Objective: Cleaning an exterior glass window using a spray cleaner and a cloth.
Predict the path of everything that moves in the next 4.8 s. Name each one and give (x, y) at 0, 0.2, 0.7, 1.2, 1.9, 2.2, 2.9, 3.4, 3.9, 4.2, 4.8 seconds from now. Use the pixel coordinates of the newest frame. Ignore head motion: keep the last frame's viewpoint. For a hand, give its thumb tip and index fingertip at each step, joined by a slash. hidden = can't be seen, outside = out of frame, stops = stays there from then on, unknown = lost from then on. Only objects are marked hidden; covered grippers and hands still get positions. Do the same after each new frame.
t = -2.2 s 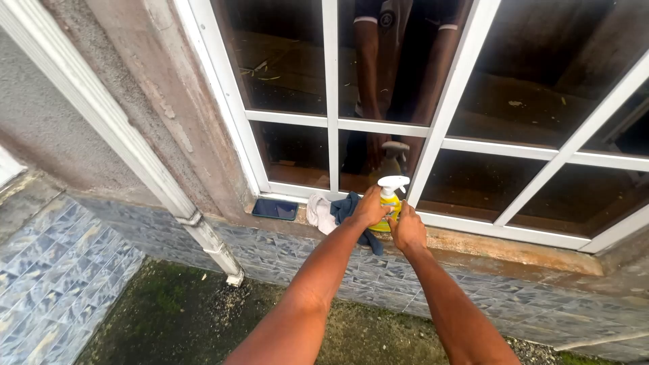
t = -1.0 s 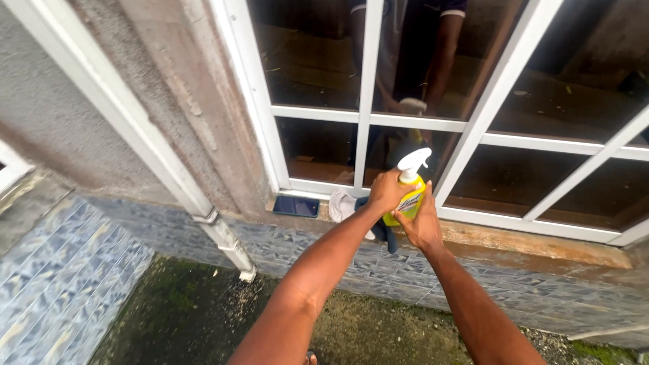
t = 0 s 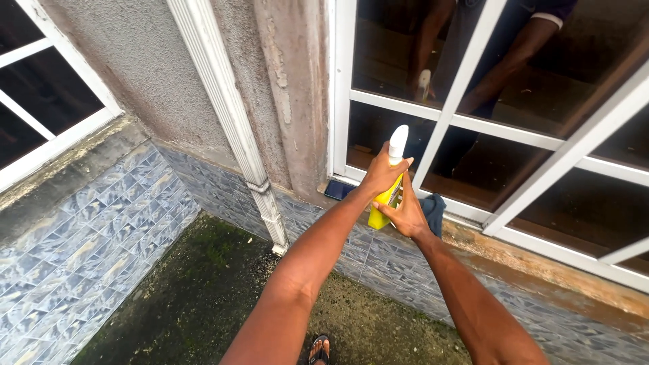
yellow spray bottle: (388, 182) (381, 180) (367, 170) (358, 168) (358, 170) (357, 167) (366, 165) (367, 154) (370, 132) (387, 130) (394, 90)
white cloth: (395, 194) (395, 194) (384, 195) (380, 189) (381, 166) (384, 169) (383, 161) (375, 165) (398, 157) (409, 170) (451, 72)
left hand: (411, 160)/(397, 143) (400, 156)/(388, 145) (388, 150)/(381, 132) (381, 150)/(378, 134) (381, 153)/(378, 138) (380, 151)/(378, 137) (389, 147)/(391, 131) (394, 142)/(404, 131) (396, 119)/(409, 101) (416, 117)/(428, 100) (423, 54)/(420, 41)
right hand: (372, 204)/(405, 165) (388, 189)/(404, 168) (393, 193)/(397, 176) (395, 180)/(397, 180) (403, 151)/(406, 162) (408, 150)/(406, 163) (408, 142)/(402, 148) (398, 157)/(405, 132) (433, 143)/(419, 146) (428, 170)/(420, 164) (481, 66)/(457, 52)

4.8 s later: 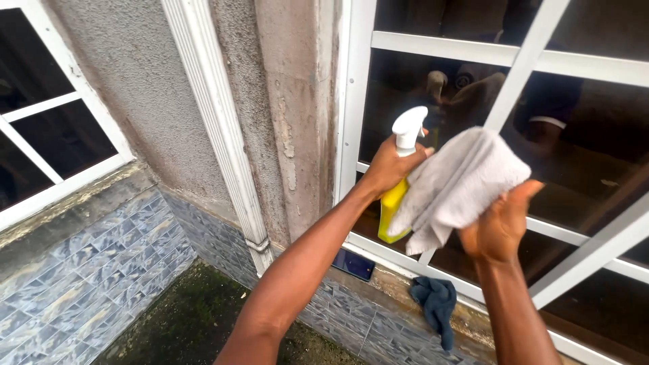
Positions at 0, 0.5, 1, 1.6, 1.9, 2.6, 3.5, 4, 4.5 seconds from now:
yellow spray bottle: (400, 180) (368, 114) (334, 18) outside outside outside outside outside outside
white cloth: (461, 188) (433, 75) outside outside outside outside outside outside outside
left hand: (430, 152)/(427, 136) (399, 67)/(383, 62) outside outside outside outside outside outside outside
right hand: (491, 178)/(465, 155) (429, 82)/(436, 58) outside outside outside outside outside unknown

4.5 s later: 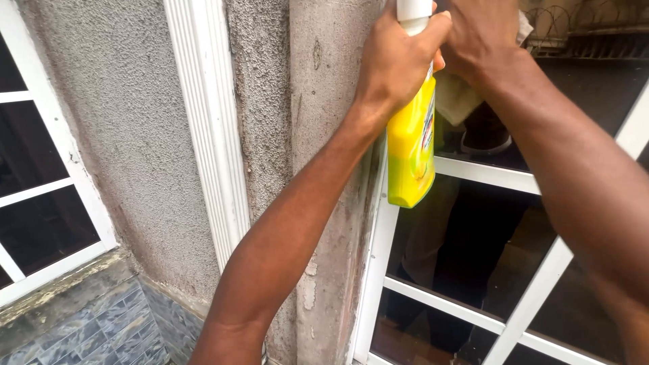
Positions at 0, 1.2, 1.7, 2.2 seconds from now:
yellow spray bottle: (413, 109) (429, 148) (428, 152) (434, 148)
white cloth: (458, 93) hidden hidden (480, 71)
left hand: (447, 17)/(433, 17) (463, 93)/(421, 48) (464, 94)/(420, 52) (471, 91)/(452, 71)

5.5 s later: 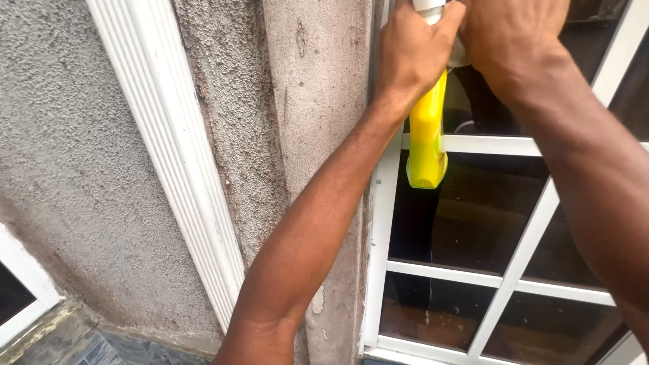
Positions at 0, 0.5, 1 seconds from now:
yellow spray bottle: (428, 96) (423, 95) (440, 70)
white cloth: (459, 51) (459, 51) (494, 14)
left hand: (457, 7)/(441, 17) (453, 4)/(438, 7) outside/(477, 5)
right hand: (466, 5)/(485, 11) (492, 4)/outside outside

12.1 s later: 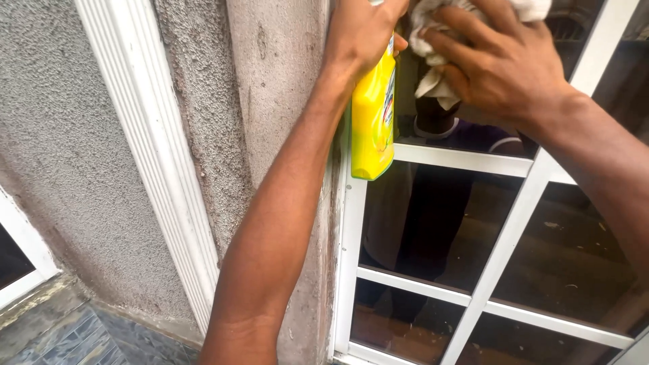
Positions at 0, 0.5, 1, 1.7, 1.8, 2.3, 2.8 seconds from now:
yellow spray bottle: (374, 91) (380, 88) (378, 88) (386, 88) (387, 90) (386, 96) (394, 89)
white cloth: (456, 30) hidden hidden (510, 13) (526, 13) (483, 27) (518, 20)
left hand: outside/(400, 13) outside/(404, 7) outside/(403, 9) outside/(411, 13) outside/(411, 10) outside/(415, 10) outside/(427, 4)

